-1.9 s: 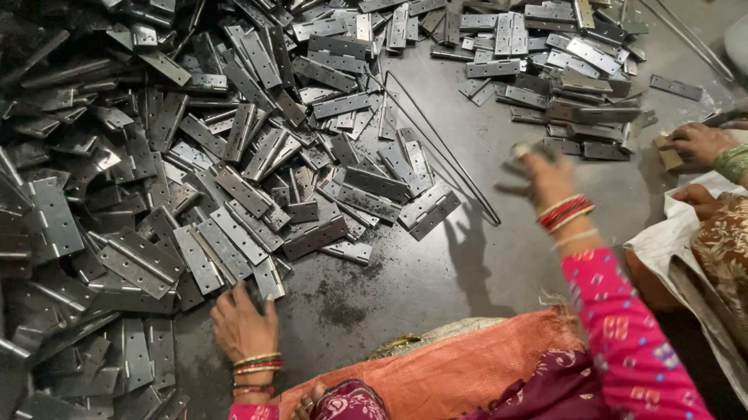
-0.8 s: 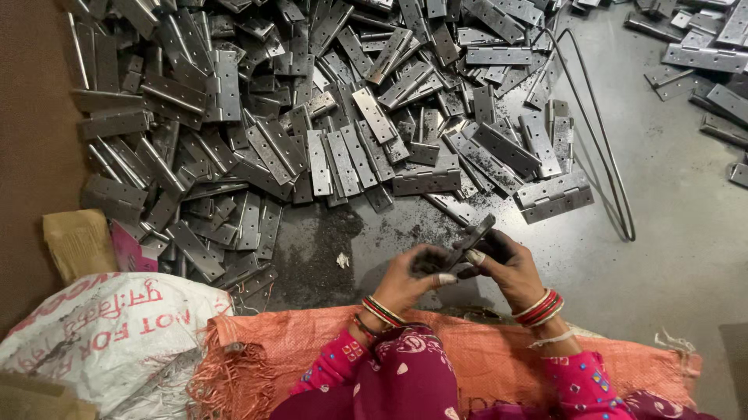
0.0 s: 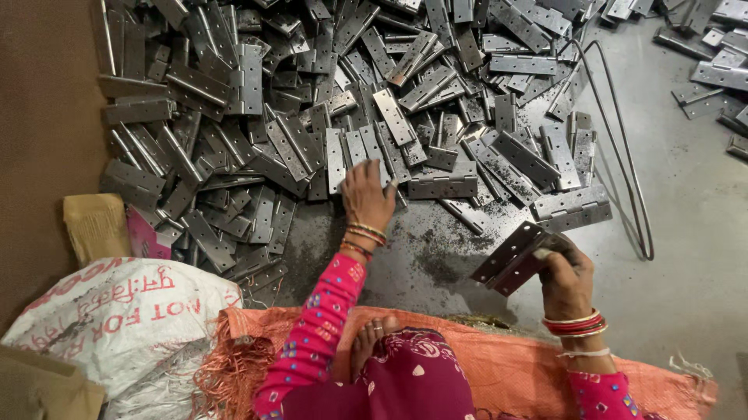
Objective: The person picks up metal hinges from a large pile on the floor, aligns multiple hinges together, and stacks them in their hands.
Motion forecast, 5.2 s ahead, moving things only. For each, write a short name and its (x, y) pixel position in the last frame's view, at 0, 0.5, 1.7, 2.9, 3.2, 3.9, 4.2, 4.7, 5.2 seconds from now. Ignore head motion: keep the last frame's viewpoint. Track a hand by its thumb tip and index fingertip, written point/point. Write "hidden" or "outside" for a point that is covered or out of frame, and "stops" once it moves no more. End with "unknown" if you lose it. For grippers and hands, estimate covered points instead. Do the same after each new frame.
stack of steel hinges: (512, 257) (515, 280) (514, 277) (505, 285) (509, 281) (507, 278) (499, 285) stops
steel hinge: (373, 149) (390, 170) (451, 245) hidden hidden hidden hidden hidden hidden
steel hinge: (443, 186) (443, 186) (443, 186) (450, 201) (461, 218) (501, 271) hidden hidden hidden
steel hinge: (393, 117) (393, 117) (393, 117) (393, 117) (393, 117) (393, 117) (384, 109) (378, 151) (378, 150)
left hand: (396, 183)/(376, 159) (386, 157)/(367, 123) (460, 225)/(433, 211) (440, 194)/(436, 189) (462, 209)/(455, 206) (450, 177)/(436, 166) (405, 137)/(380, 117) (381, 179)/(365, 159) (383, 174)/(359, 152)
right hand: (539, 250)/(536, 243) (513, 251)/(512, 250) (509, 247)/(503, 253) (511, 249)/(497, 254) (514, 255)/(511, 248) (502, 259)/(495, 252) (497, 263)/(487, 261) (503, 263)/(496, 256) (502, 263)/(497, 259)

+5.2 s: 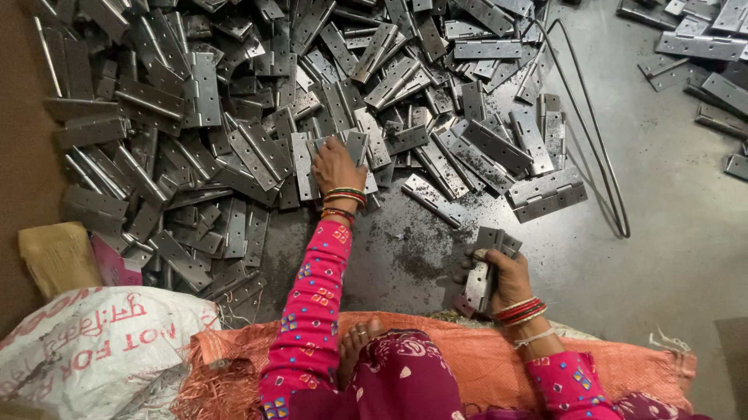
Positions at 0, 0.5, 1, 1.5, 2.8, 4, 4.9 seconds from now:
steel hinge: (351, 148) (347, 160) (391, 210) (476, 279) hidden hidden hidden
steel hinge: (432, 201) (432, 201) (432, 201) (436, 203) (451, 233) hidden hidden
steel hinge: (358, 158) (358, 158) (358, 158) (358, 158) (358, 158) (354, 167) (431, 225)
left hand: (361, 170)/(335, 150) (352, 174)/(341, 168) (396, 205)/(389, 196) (421, 210)/(432, 193) (449, 238)/(445, 231) (350, 166)/(343, 156) (439, 220)/(426, 205)
right hand: (486, 250)/(481, 247) (486, 248)/(480, 246) (492, 241)/(484, 234) (497, 240)/(483, 239) (495, 246)/(485, 239) (498, 249)/(482, 241) (501, 243)/(483, 241)

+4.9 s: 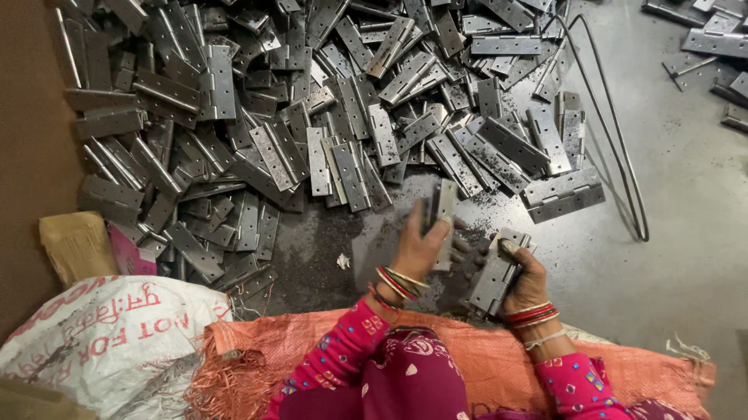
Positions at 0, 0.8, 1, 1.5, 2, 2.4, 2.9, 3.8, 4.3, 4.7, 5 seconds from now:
stack of steel hinges: (497, 273) (495, 275) (494, 275) (497, 275) (496, 271) (499, 274) (499, 276) (499, 277) (498, 276) (494, 278) (480, 277)
steel hinge: (353, 176) (352, 161) (358, 159) (367, 183) (419, 195) (504, 274) hidden hidden hidden hidden hidden
steel hinge: (334, 173) (334, 173) (334, 173) (334, 173) (334, 173) (334, 173) (349, 159) (377, 189) (366, 192) (382, 218) (483, 236)
left hand: (450, 219)/(437, 204) (372, 189)/(340, 160) (370, 182)/(351, 160) (367, 185)/(356, 177) (414, 203)/(409, 193) (412, 197)/(401, 183) (374, 169)/(353, 159) (373, 196)/(370, 184) (355, 196)/(350, 187) (388, 207)/(379, 193) (463, 239)/(462, 226)
right hand: (513, 244)/(495, 241) (503, 247)/(490, 243) (503, 248)/(493, 240) (501, 249)/(491, 243) (513, 240)/(494, 236) (499, 248)/(485, 244) (497, 249)/(483, 246) (492, 252)/(482, 249) (491, 248)/(481, 243) (492, 247)/(481, 244) (493, 240)/(464, 240)

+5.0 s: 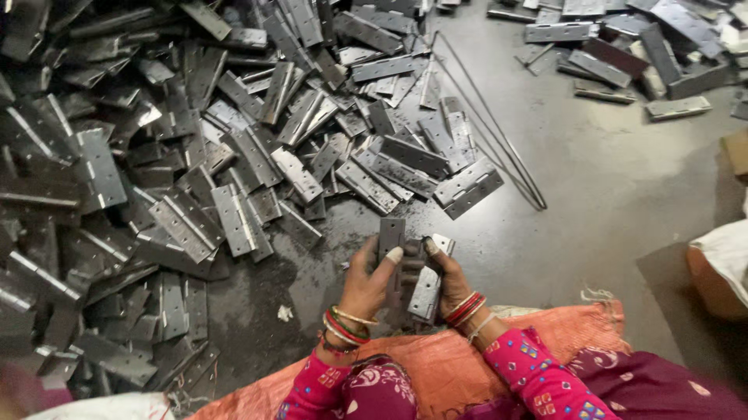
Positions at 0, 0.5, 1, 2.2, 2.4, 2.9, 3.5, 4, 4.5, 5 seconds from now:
stack of steel hinges: (429, 280) (429, 278) (605, 125) hidden hidden hidden hidden hidden hidden hidden
steel hinge: (392, 257) (426, 276) hidden hidden hidden hidden hidden hidden hidden hidden
stack of steel hinges: (234, 219) (234, 219) (234, 219) (246, 206) (251, 215) (434, 246) (444, 229) (428, 240) (431, 242) (453, 250)
steel hinge: hidden hidden hidden hidden hidden hidden (268, 198) (281, 198) (306, 215) (392, 235)
steel hinge: (185, 225) (185, 225) (185, 225) (185, 225) (185, 225) (185, 225) (205, 242) (240, 275) stops
left hand: (401, 251)/(397, 238) (401, 266)/(401, 243) (365, 276)/(363, 254) (278, 229)/(244, 215) (291, 239)/(281, 228) (422, 273)/(412, 258) (293, 228)/(252, 211) (290, 224)/(274, 214) (318, 225)/(306, 218) (396, 247)/(393, 237)
right hand: (430, 242)/(406, 249) (436, 236)/(411, 242) (649, 107)/(629, 112) (437, 247)/(438, 230) (427, 254)/(426, 237) (447, 229)/(449, 226) (449, 221)/(456, 225) (438, 230)/(441, 222) (443, 225)/(444, 221) (463, 206)/(443, 221)

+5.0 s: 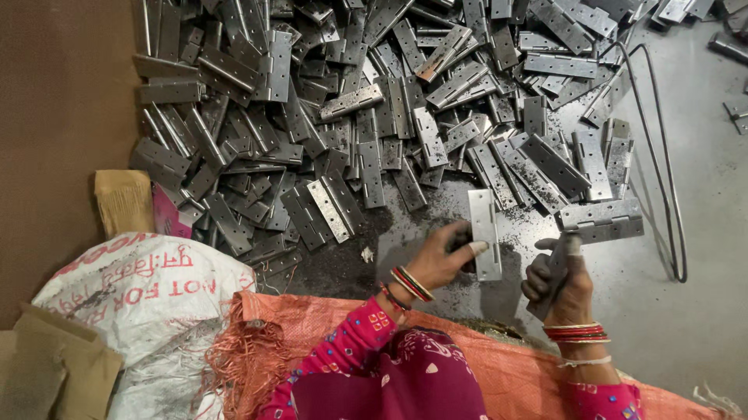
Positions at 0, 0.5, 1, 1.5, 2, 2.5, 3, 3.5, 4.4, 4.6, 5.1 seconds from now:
stack of steel hinges: (555, 274) (537, 275) (536, 277) (547, 275) (522, 288) (529, 281) (528, 281) (512, 286) (519, 288) (518, 285) (517, 281)
steel hinge: (484, 234) (537, 274) hidden hidden hidden hidden hidden hidden hidden hidden hidden
steel hinge: (334, 208) (334, 208) (348, 200) (370, 197) (523, 284) hidden hidden hidden hidden hidden hidden
steel hinge: (305, 217) (305, 217) (305, 217) (305, 217) (305, 217) (312, 204) (353, 197) (496, 282) hidden hidden hidden
steel hinge: hidden hidden hidden hidden (335, 178) (335, 178) (335, 178) (335, 178) (344, 171) (327, 186) (388, 211)
left hand: (483, 247)/(483, 237) (395, 219)/(381, 206) (349, 197)/(334, 190) (362, 189)/(357, 184) (474, 247)/(471, 232) (330, 211)/(285, 194) (352, 192)/(348, 190) (465, 236)/(463, 227) (334, 180)/(328, 171) (325, 193)/(314, 186) (393, 197)/(394, 187)
right hand: (573, 240)/(540, 246) (542, 251)/(519, 249) (545, 255)/(523, 249) (549, 253)/(536, 250) (525, 257)/(508, 255) (531, 259)/(521, 257) (529, 257)/(516, 255) (513, 267)/(511, 257) (526, 263)/(514, 262) (533, 261)/(512, 261) (536, 259)/(511, 246)

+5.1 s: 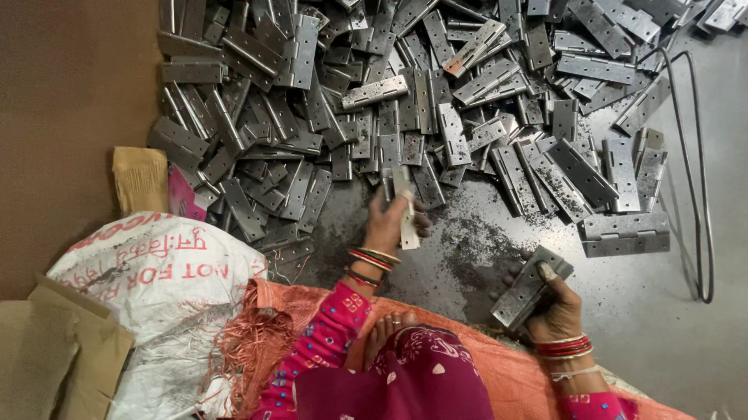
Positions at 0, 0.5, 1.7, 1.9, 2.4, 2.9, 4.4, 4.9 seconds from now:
stack of steel hinges: (531, 288) (525, 292) (521, 294) (522, 294) (516, 296) (540, 281) hidden hidden
steel hinge: (403, 208) (521, 292) hidden hidden hidden hidden hidden hidden
steel hinge: (390, 157) (390, 157) (396, 188) (405, 206) (518, 295) hidden hidden hidden
steel hinge: (427, 182) (427, 182) (427, 182) (427, 182) (416, 181) (408, 181) (495, 268) (500, 260)
left hand: (408, 194)/(409, 184) (435, 211)/(422, 187) (375, 178)/(377, 164) (407, 188)/(415, 182) (446, 210)/(438, 184) (422, 206)/(396, 187) (476, 276)/(480, 266) (482, 270)/(493, 240)
right hand: (550, 267)/(524, 251) (538, 272)/(524, 262) (532, 273)/(514, 260) (538, 268)/(517, 259) (529, 271)/(509, 261) (569, 259)/(549, 252) (505, 270)/(504, 250) (516, 273)/(522, 250)

